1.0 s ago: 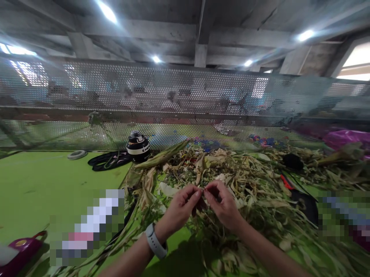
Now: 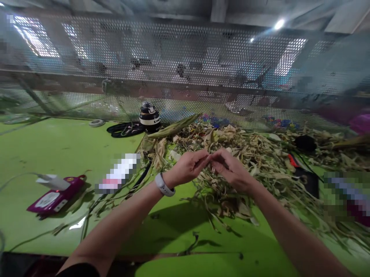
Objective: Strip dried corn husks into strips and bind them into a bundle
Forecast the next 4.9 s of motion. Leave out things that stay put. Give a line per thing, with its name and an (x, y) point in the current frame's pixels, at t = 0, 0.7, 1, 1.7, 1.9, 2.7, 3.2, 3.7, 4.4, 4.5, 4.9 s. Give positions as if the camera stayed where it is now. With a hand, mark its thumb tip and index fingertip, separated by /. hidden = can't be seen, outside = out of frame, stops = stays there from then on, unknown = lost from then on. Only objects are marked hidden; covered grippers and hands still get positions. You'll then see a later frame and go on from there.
bundle of corn husk strips: (208, 169) (206, 167) (199, 164) (171, 155) (192, 161) (204, 158) (211, 162) stops
left hand: (210, 159)/(205, 168) (208, 159)/(202, 169) (196, 153)/(194, 161) (177, 142)/(175, 145) (191, 163)/(190, 153) (201, 148)/(201, 147) (206, 161)/(212, 151) (208, 160)/(211, 157) stops
right hand: (213, 162)/(212, 162) (211, 163)/(210, 166) (220, 154)/(221, 155) (235, 143)/(237, 144) (230, 145)/(231, 147) (211, 160)/(211, 161) (216, 165)/(215, 166) (213, 159)/(215, 161) (211, 159)/(212, 160) stops

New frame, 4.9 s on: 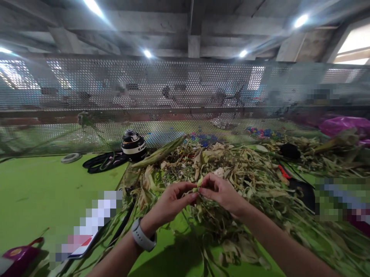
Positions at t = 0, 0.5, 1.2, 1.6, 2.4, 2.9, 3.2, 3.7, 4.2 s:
bundle of corn husk strips: (199, 192) (197, 192) (196, 189) (196, 189) (196, 197) (199, 196) (195, 198) (194, 212) (193, 198)
left hand: (199, 196)/(201, 190) (198, 191)/(200, 190) (194, 188)/(198, 182) (192, 184)/(194, 181) (195, 195)/(197, 195) (200, 196)/(198, 196) (197, 201)/(194, 200) (194, 223)/(199, 220) (191, 192)/(192, 188)
right hand: (198, 191)/(203, 188) (199, 188)/(201, 186) (199, 193)/(197, 193) (207, 193)/(198, 181) (202, 191)/(195, 190) (204, 189)/(201, 191) (202, 190)/(201, 180) (201, 217)/(201, 225) (202, 185)/(203, 192)

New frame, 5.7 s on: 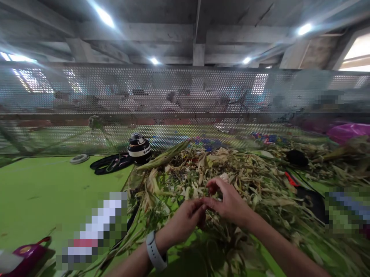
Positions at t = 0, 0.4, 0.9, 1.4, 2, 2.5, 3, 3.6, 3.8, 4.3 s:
bundle of corn husk strips: (205, 208) (203, 207) (202, 208) (199, 206) (186, 193) (182, 188) (183, 186) (163, 175) (174, 183) (187, 193)
left hand: (209, 206)/(207, 219) (207, 204)/(205, 217) (205, 202)/(200, 215) (201, 199)/(196, 210) (183, 179)/(186, 184) (179, 176)/(182, 178) (180, 178)/(181, 181) (161, 168)/(160, 169) (170, 173)/(173, 175) (186, 184)/(189, 186)
right hand: (203, 200)/(207, 189) (202, 195)/(206, 197) (204, 199)/(202, 193) (204, 199)/(199, 185) (206, 195)/(203, 187) (209, 194)/(211, 195) (191, 172)/(195, 170) (221, 165)/(222, 162) (229, 179)/(227, 176) (200, 193)/(201, 196)

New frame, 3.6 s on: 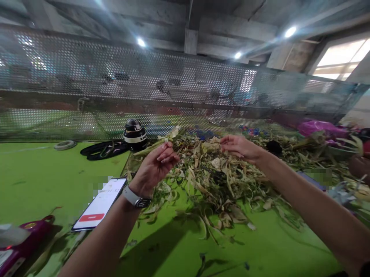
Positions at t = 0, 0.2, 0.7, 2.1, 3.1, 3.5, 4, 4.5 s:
bundle of corn husk strips: (173, 152) (182, 159) (191, 170) (193, 175) (198, 180) (198, 180) (224, 198) (176, 154)
left hand: (171, 147)/(171, 147) (178, 152)/(181, 153) (190, 162)/(192, 164) (195, 168)/(195, 174) (202, 176)/(199, 183) (198, 174)/(194, 182) (216, 201)/(219, 217) (174, 156)/(171, 163)
right hand: (220, 146)/(220, 144) (225, 158)/(222, 157) (202, 169)/(201, 173) (206, 171)/(207, 174) (205, 181)/(193, 174) (213, 173)/(214, 178) (212, 174)/(211, 176) (220, 169)/(219, 173)

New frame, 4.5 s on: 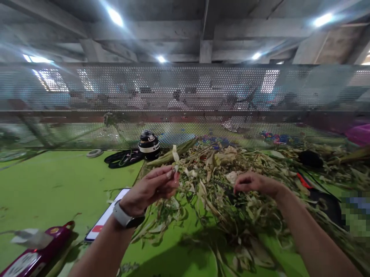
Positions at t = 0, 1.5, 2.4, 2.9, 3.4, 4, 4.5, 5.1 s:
bundle of corn husk strips: (179, 172) (221, 219) (201, 185) (194, 180) (196, 182) (198, 187) (200, 198) (194, 182)
left hand: (177, 175)/(174, 183) (199, 221)/(214, 224) (200, 180)/(197, 187) (194, 176)/(190, 183) (194, 176)/(192, 184) (191, 177)/(195, 182) (186, 198)/(193, 207) (192, 173)/(189, 178)
right hand: (234, 189)/(234, 193) (228, 178)/(225, 180) (204, 198)/(199, 185) (199, 199)/(199, 204) (207, 192)/(203, 199) (207, 193)/(206, 200) (246, 179)/(247, 184) (229, 167)/(233, 175)

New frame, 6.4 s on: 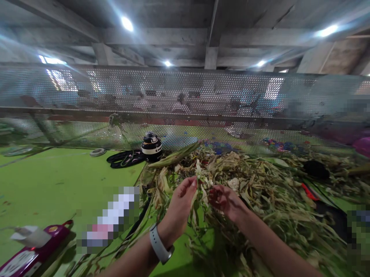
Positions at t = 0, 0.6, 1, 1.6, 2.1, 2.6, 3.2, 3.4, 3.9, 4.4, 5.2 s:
bundle of corn husk strips: (200, 189) (199, 188) (200, 190) (200, 192) (198, 192) (200, 194) (215, 203) (214, 202) (216, 201) (211, 202) (213, 213)
left hand: (198, 183)/(199, 184) (198, 184)/(200, 183) (197, 184)/(200, 188) (197, 186)/(200, 188) (195, 184)/(198, 187) (198, 187)/(200, 188) (213, 202)/(218, 203) (215, 205)/(214, 210) (214, 209)/(219, 213) (211, 200)/(210, 206) (212, 212)/(212, 216)
right hand: (215, 187)/(218, 189) (206, 192)/(204, 193) (207, 191)/(205, 196) (198, 198)/(202, 205) (200, 204)/(201, 201) (201, 200)/(203, 210) (216, 183)/(217, 190) (213, 184)/(215, 192) (217, 180)/(216, 180) (215, 186)/(215, 187) (227, 191)/(232, 194)

